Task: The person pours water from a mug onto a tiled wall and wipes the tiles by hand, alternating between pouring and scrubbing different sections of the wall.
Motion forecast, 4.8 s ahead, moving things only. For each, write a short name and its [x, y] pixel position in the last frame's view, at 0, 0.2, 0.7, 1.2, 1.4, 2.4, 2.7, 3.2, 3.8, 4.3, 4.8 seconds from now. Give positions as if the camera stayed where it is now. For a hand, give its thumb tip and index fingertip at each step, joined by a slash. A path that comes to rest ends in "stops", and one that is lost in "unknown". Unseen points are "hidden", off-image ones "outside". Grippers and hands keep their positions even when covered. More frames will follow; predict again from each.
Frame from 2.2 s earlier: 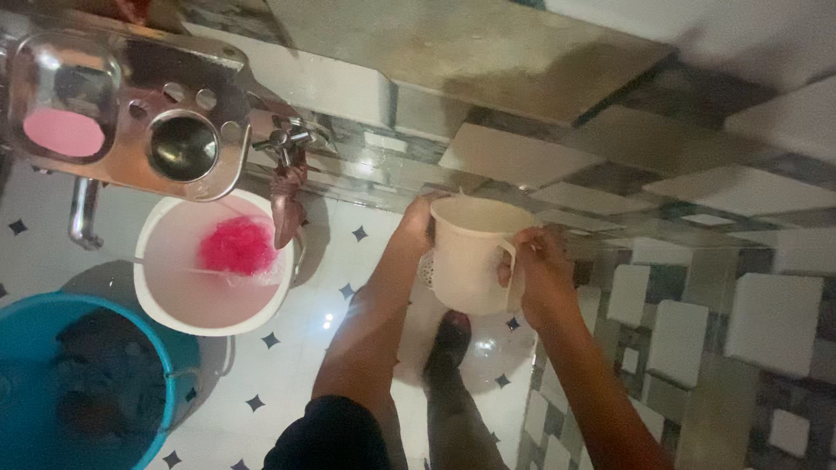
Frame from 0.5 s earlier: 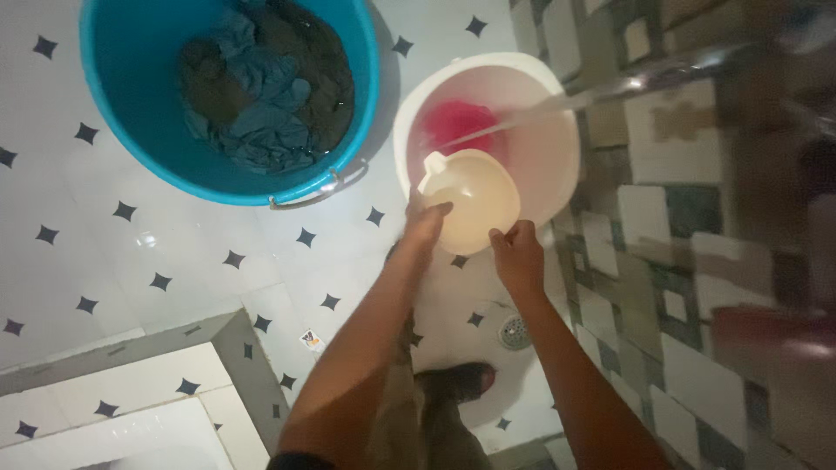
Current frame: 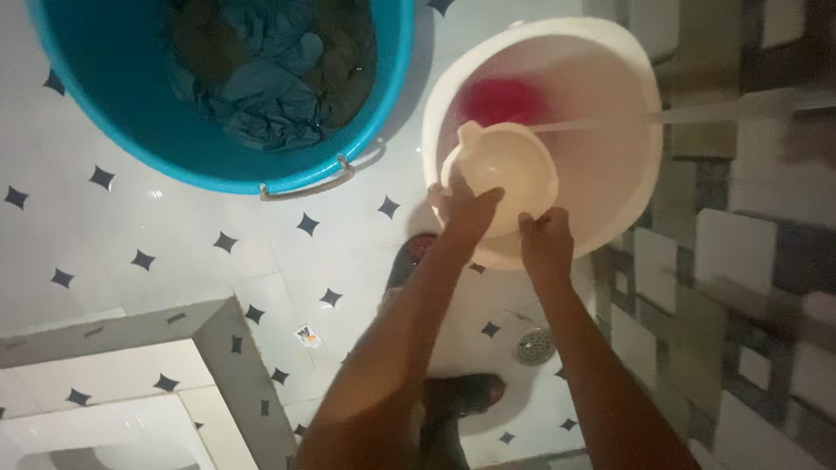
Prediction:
cream plastic mug: [502, 178] [502, 167] [490, 168] [499, 160] [505, 162] [489, 165] [504, 195] [594, 405] outside outside outside
left hand: [501, 192]/[451, 163] [513, 198]/[469, 168] [501, 190]/[459, 167] [491, 180]/[448, 160] [486, 175]/[446, 161] [510, 187]/[463, 164] [498, 232]/[457, 199] [512, 389]/[512, 358] outside outside outside
right hand: [523, 216]/[541, 219] [520, 203]/[539, 207] [506, 199]/[523, 200] [498, 183]/[516, 179] [486, 190]/[508, 180] [506, 193]/[506, 194] [530, 239]/[532, 229] outside/[630, 438] outside outside outside

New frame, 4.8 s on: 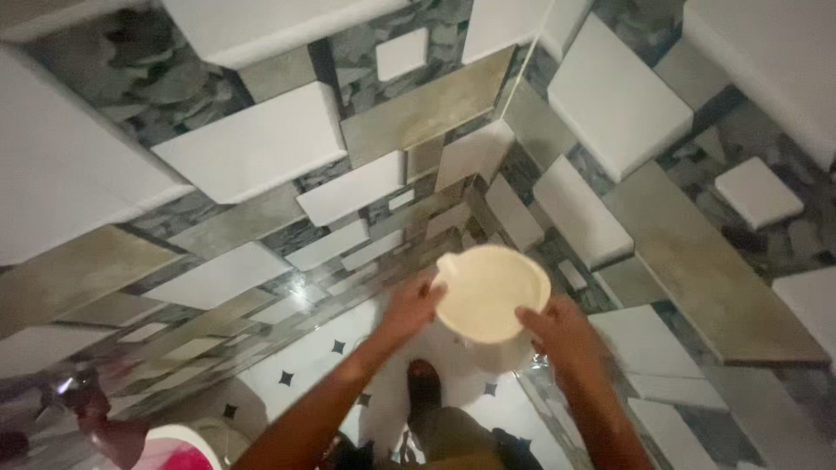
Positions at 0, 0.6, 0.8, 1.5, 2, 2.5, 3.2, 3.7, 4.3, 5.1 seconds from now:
cream plastic mug: [491, 300] [481, 188] [471, 196] [472, 212] [471, 213] [429, 236] [335, 311] [272, 326] [249, 361] [218, 362]
left hand: [442, 289]/[442, 289] [399, 181]/[411, 160] [405, 191]/[417, 180] [419, 212]/[425, 202] [434, 220]/[435, 212] [358, 265]/[363, 251] [271, 315]/[273, 315] [261, 307]/[277, 301] [235, 318]/[250, 308] [220, 326]/[236, 320]
right hand: [522, 311]/[530, 311] [515, 152]/[512, 169] [499, 157]/[494, 168] [488, 186]/[485, 191] [479, 192]/[478, 200] [430, 216]/[433, 218] [351, 301]/[359, 295] [272, 296]/[277, 295] [250, 338]/[254, 336] [229, 337]/[235, 336]

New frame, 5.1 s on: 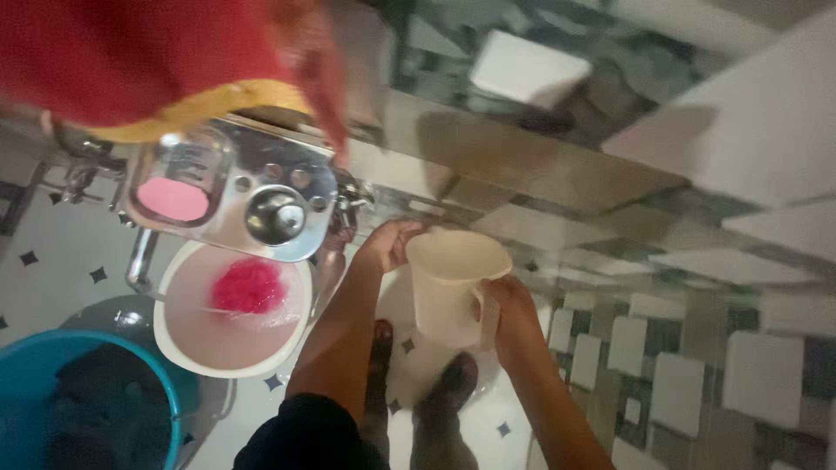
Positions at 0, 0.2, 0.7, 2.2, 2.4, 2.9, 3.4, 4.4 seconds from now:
cream plastic mug: [455, 285] [495, 301] [584, 334] [660, 362] [626, 339] [487, 393] outside [235, 323]
left hand: [415, 224]/[425, 229] [431, 232]/[444, 236] [519, 257]/[514, 261] [535, 268]/[525, 259] [495, 301]/[485, 289] [380, 402]/[373, 375] outside [147, 427]/[158, 408]
right hand: [488, 279]/[478, 274] [521, 313]/[513, 313] [598, 314]/[599, 310] [681, 345]/[674, 342] [641, 331]/[637, 322] [503, 383]/[507, 380] [366, 466]/[377, 462] [262, 335]/[274, 316]

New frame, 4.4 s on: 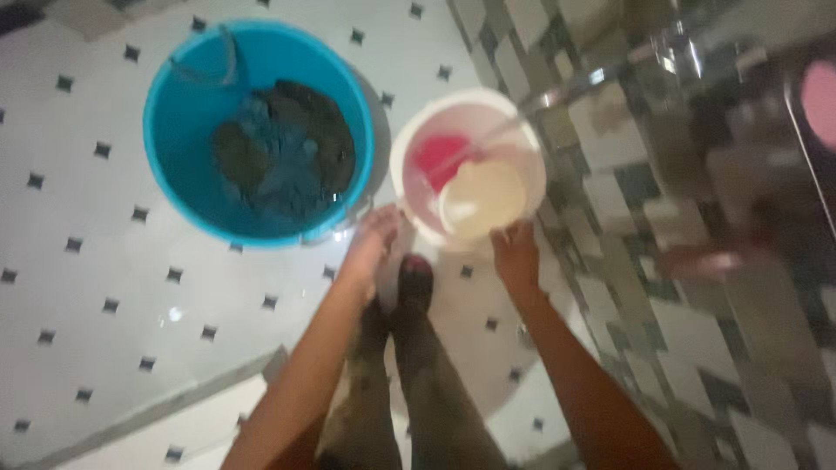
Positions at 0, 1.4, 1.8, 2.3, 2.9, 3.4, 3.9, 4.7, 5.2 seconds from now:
cream plastic mug: [481, 200] [460, 163] [464, 168] [440, 188] [451, 190] [466, 229] [444, 249] outside outside
left hand: [395, 219]/[397, 209] [430, 173]/[423, 158] [435, 170]/[419, 157] [435, 172]/[421, 165] [435, 199]/[420, 177] [426, 228]/[416, 219] [390, 260]/[385, 258] outside outside
right hand: [495, 231]/[511, 226] [458, 200]/[456, 197] [457, 205]/[458, 206] [453, 207]/[454, 200] [471, 206]/[472, 199] [498, 257]/[499, 239] [503, 277]/[496, 258] [40, 183]/[57, 180] outside

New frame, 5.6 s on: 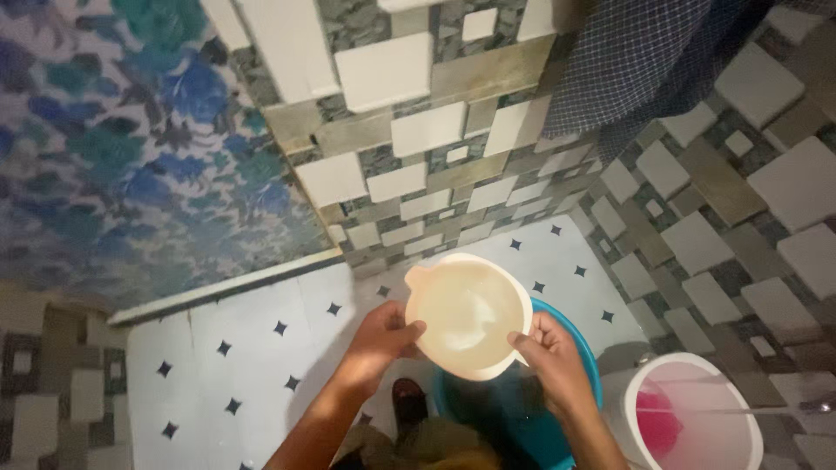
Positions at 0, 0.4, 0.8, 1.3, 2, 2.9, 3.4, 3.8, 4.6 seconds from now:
cream plastic mug: [468, 316] [492, 252] [522, 190] [599, 207] [708, 273] [827, 238] outside outside outside
left hand: [420, 321]/[419, 322] [449, 240]/[448, 243] [486, 162]/[484, 172] [571, 168]/[569, 179] [701, 230]/[687, 234] outside outside outside outside
right hand: [516, 335]/[517, 334] [532, 283]/[541, 292] [548, 235]/[551, 239] [617, 250]/[616, 258] [703, 309]/[703, 319] [823, 259]/[824, 265] outside outside outside

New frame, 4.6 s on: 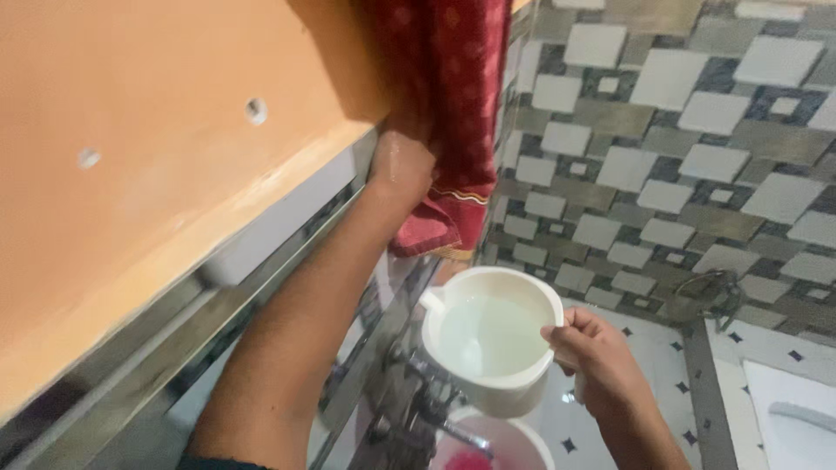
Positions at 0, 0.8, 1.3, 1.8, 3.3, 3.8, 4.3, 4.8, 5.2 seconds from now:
cream plastic mug: [491, 337] [531, 241] [551, 199] [535, 197] [487, 200] [520, 228] [464, 270] [514, 288] [502, 295]
red patterned towel with yellow border: [447, 111] [457, 24] [464, 27] [484, 18] [522, 109] [515, 118] [478, 118] [460, 133] [442, 147]
left hand: [431, 167]/[421, 152] [452, 89]/[471, 44] [471, 38]/outside [507, 52]/[489, 22] [507, 97]/[493, 87] [489, 118]/[491, 84] [467, 149]/[464, 120] [467, 160]/[461, 135] [470, 157]/[462, 134]
right hand: [549, 330]/[550, 331] [577, 223]/[578, 231] [586, 184]/[590, 190] [576, 173]/[577, 179] [506, 158]/[506, 167] [529, 194]/[530, 202] [480, 235]/[485, 246] [528, 261]/[530, 263] [522, 271]/[522, 275]

